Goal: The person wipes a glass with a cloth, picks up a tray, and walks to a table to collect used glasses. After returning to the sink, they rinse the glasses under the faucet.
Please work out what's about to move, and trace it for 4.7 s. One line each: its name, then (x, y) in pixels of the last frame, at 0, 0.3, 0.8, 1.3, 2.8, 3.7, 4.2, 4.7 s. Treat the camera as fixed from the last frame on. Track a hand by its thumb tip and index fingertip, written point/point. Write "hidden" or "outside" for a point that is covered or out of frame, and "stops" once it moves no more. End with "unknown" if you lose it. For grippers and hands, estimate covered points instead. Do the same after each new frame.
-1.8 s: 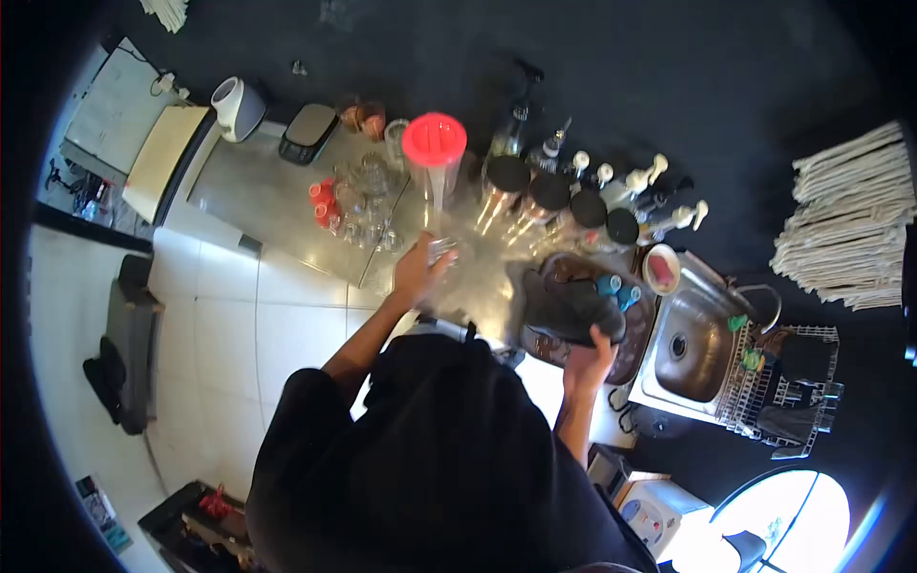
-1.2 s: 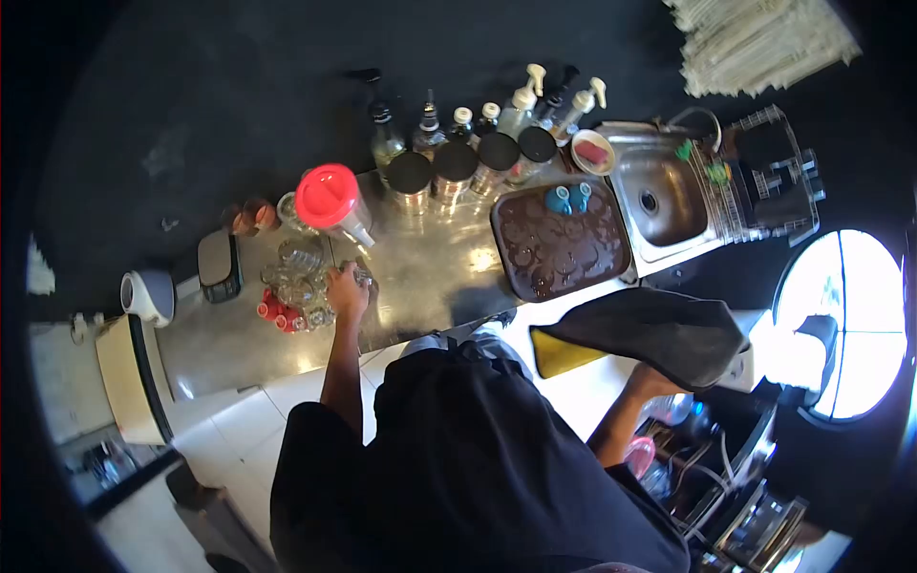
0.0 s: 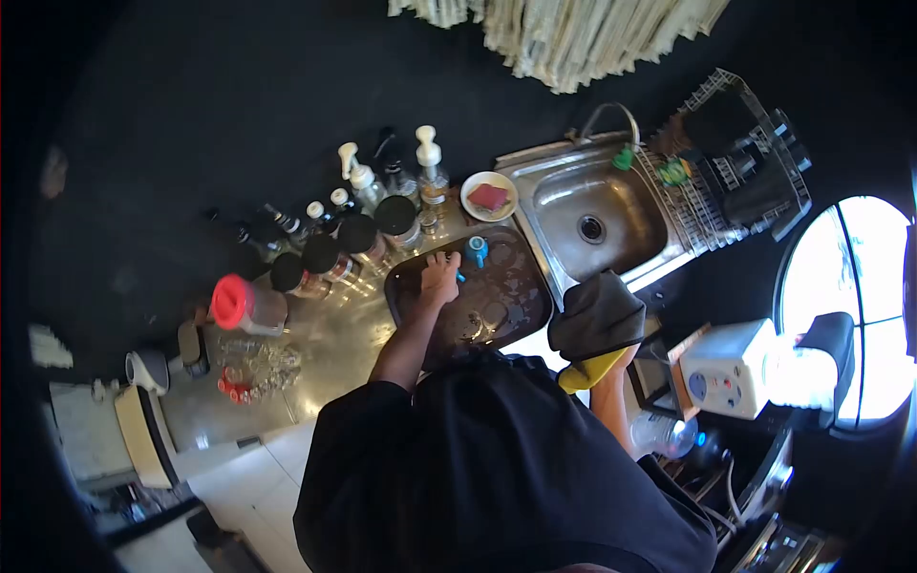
teal ceramic cup: (454, 269) (451, 285) (352, 330) (303, 376) (267, 338) (262, 348) stops
gray and yellow cloth: (596, 327) (531, 302) (371, 359) (316, 394) (380, 381) (446, 349) (600, 300) (578, 284)
left hand: (451, 279)/(456, 262) (462, 288)/(450, 271) (350, 347)/(349, 326) (287, 388)/(288, 381) (262, 347)/(241, 338) (258, 351)/(251, 345) (476, 274)/(465, 246) (497, 252)/(479, 242)
right hand: (628, 310)/(609, 296) (548, 274)/(531, 265) (374, 345)/(356, 333) (310, 396)/(306, 382) (409, 363)/(390, 350) (503, 359)/(480, 337) (633, 294)/(615, 275) (580, 267)/(562, 265)

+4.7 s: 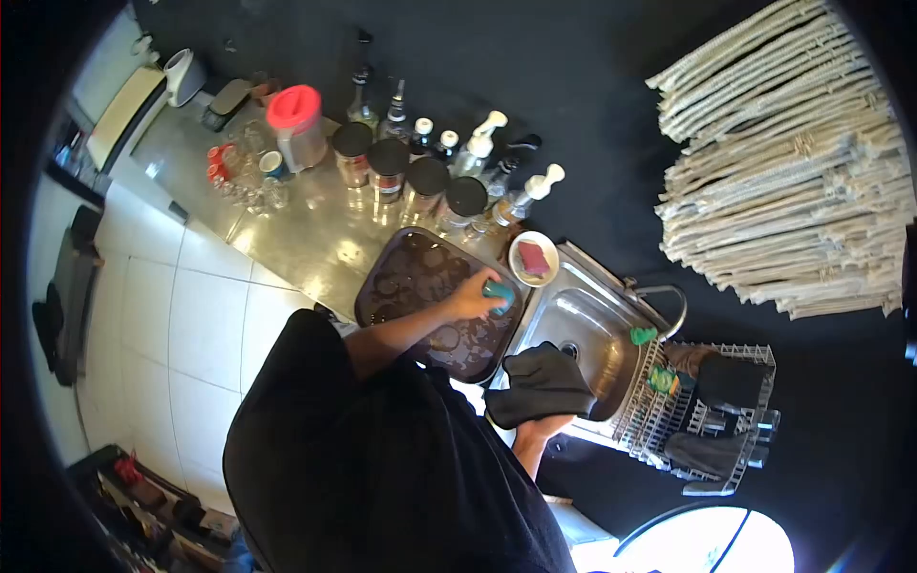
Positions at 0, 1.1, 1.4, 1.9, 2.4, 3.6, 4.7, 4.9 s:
teal ceramic cup: (499, 295) (429, 314) (333, 248) (251, 224) (267, 227) (298, 198) stops
gray and yellow cloth: (542, 385) (456, 330) (367, 279) (295, 252) (303, 255) (376, 319) (543, 567) outside
left hand: (502, 302)/(499, 282) (434, 327)/(433, 300) (322, 237)/(332, 243) (242, 235)/(234, 201) (264, 219)/(267, 211) (339, 256)/(359, 264) (546, 530)/(558, 532) (573, 547)/(579, 545)
right hand: (556, 376)/(546, 362) (459, 318)/(441, 292) (325, 283)/(326, 264) (262, 238)/(267, 219) (296, 236)/(292, 232) (308, 298)/(385, 272) (567, 562)/outside outside

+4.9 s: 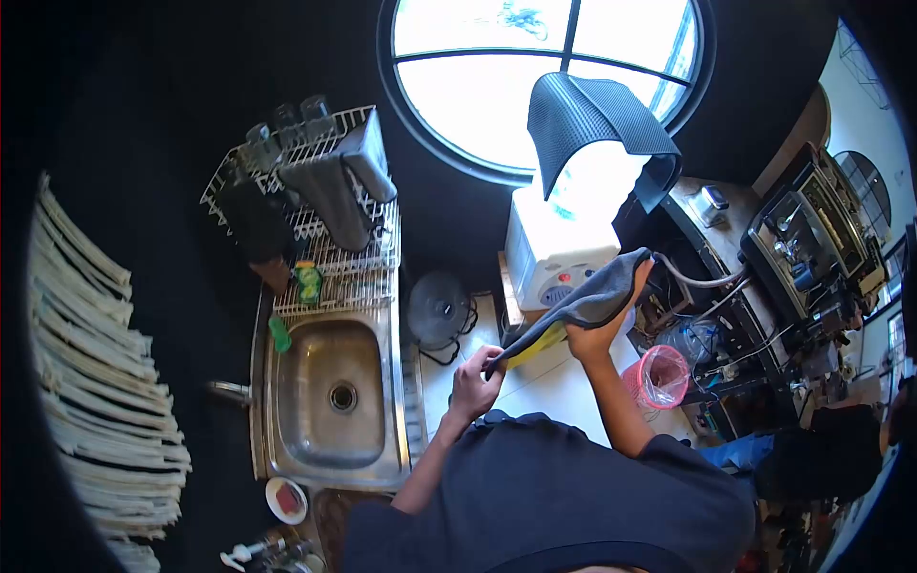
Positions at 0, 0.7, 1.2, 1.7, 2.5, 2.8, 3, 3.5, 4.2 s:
gray and yellow cloth: (577, 308) (596, 135) stops
rectangular brown tray: (344, 527) (344, 527) (344, 527) (344, 527) (374, 540) (382, 556) (381, 556) (358, 538) (300, 438)
left hand: (505, 363)/(500, 355) (552, 194)/(546, 180) (453, 449)/(454, 449) (437, 548)/(432, 552) outside outside outside outside (263, 467)/(253, 467)
right hand: (558, 309)/(649, 266) (588, 101)/(604, 85) (516, 301)/(494, 311) (436, 481)/(434, 481) (408, 506)/(412, 505) (410, 513)/(415, 510) (410, 509)/(415, 507) (401, 480)/(407, 479) (377, 411)/(371, 412)

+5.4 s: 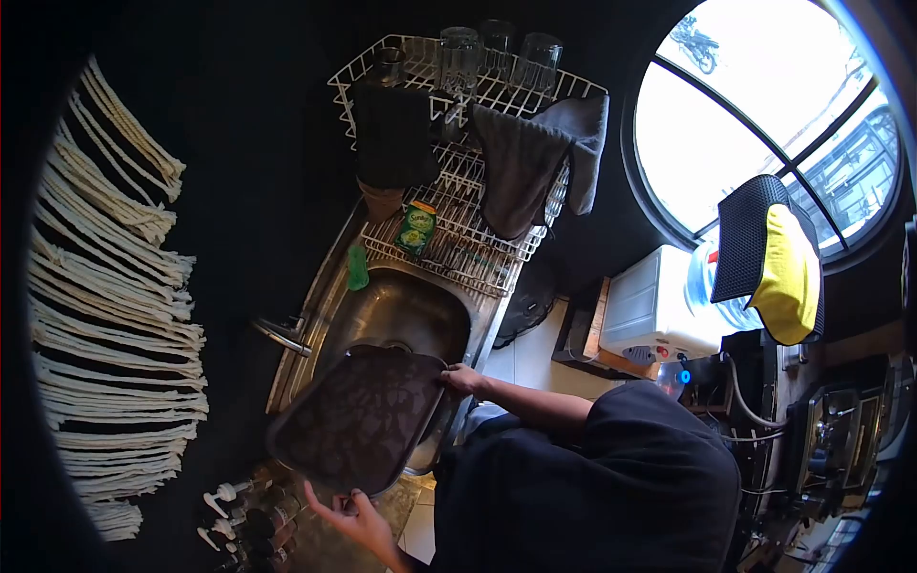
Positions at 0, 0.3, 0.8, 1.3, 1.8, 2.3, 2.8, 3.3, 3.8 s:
rectangular brown tray: (358, 420) (356, 438) (355, 412) (354, 428) (383, 517) (368, 539) (349, 533) hidden hidden
left hand: (355, 495)/(305, 482) (350, 474)/(297, 458) (422, 458)/(353, 433) (367, 522)/(327, 503) outside outside outside outside outside
right hand: (436, 374)/(440, 386) (453, 430)/(461, 419) (428, 436)/(434, 441) (443, 394)/(443, 400) (447, 468)/(438, 451) (418, 504)/(412, 491) (421, 491)/(431, 489) outside outside

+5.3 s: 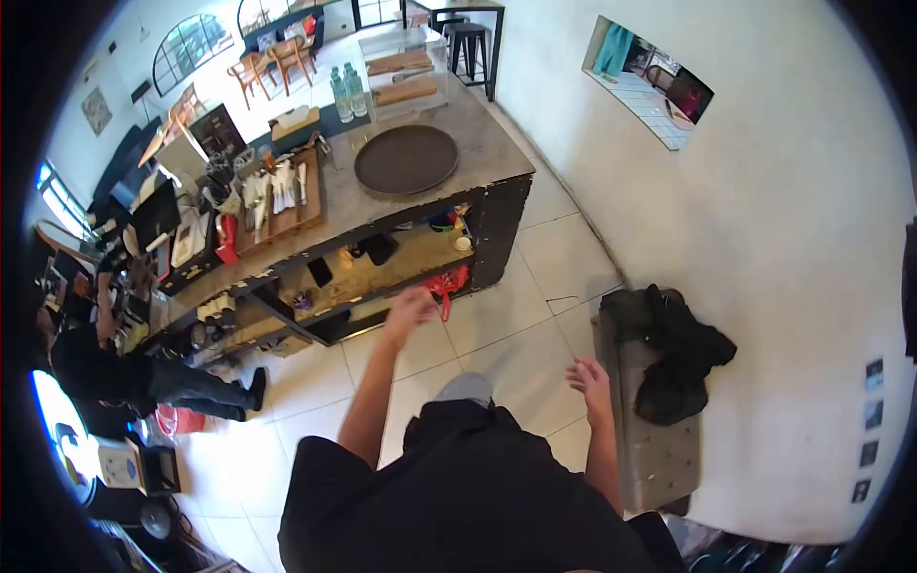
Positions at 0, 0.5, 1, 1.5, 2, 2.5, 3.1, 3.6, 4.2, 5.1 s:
round brown serving tray: (405, 159) (403, 169) (529, 107) (551, 69) (540, 52) (499, 27) (456, 5) (449, 3) stops
left hand: (427, 295)/(427, 292) (375, 206)/(360, 209) (486, 128)/(472, 120) (544, 80)/(528, 75) (534, 56)/(531, 61) (502, 33)/(499, 36) (462, 16)/(458, 18) (457, 11)/(453, 13) stops
right hand: (581, 364)/(576, 359) (591, 227)/(585, 228) (584, 152)/(579, 158) (576, 91)/(568, 98) (567, 59)/(561, 62) (519, 24)/(516, 28) outside outside outside (447, 1)/outside

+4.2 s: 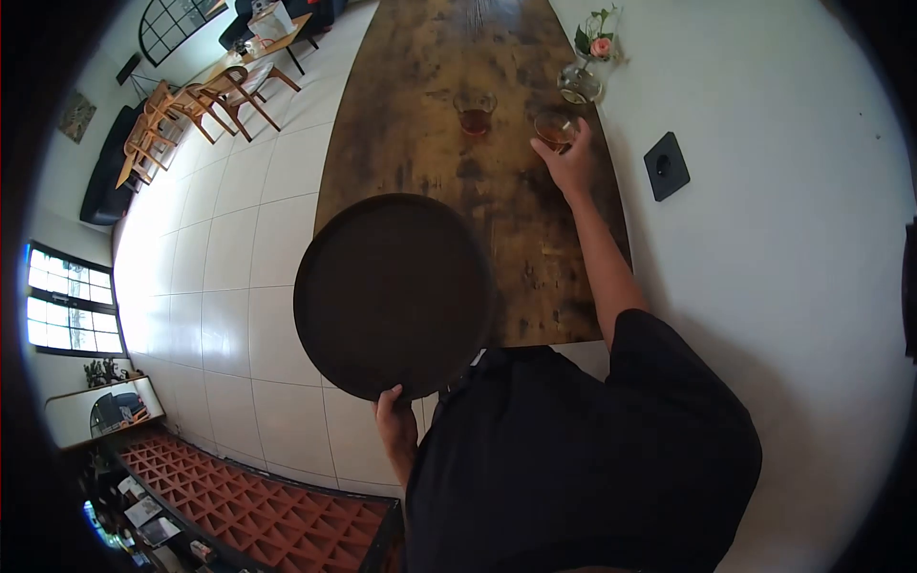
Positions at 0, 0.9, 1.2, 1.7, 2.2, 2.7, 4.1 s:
round brown serving tray: (394, 297) (398, 291) (397, 293) (400, 295) (379, 312) (351, 408) outside
glass with amber drink: (556, 130) (391, 228) (397, 227) (396, 230) (371, 247) (314, 357) outside
glass with dark drink: (474, 115) (474, 115) (474, 115) (478, 116) (423, 249) (365, 348) outside
left hand: (397, 390)/(382, 363) (405, 363)/(405, 356) (410, 366)/(410, 357) (426, 373)/(422, 363) (421, 390)/(409, 375) (417, 470)/(398, 453) outside
right hand: (537, 141)/(581, 118) (397, 256)/(386, 207) (452, 156)/(496, 110) (462, 124)/(480, 101) (426, 275)/(413, 227) (374, 391)/(341, 333) outside

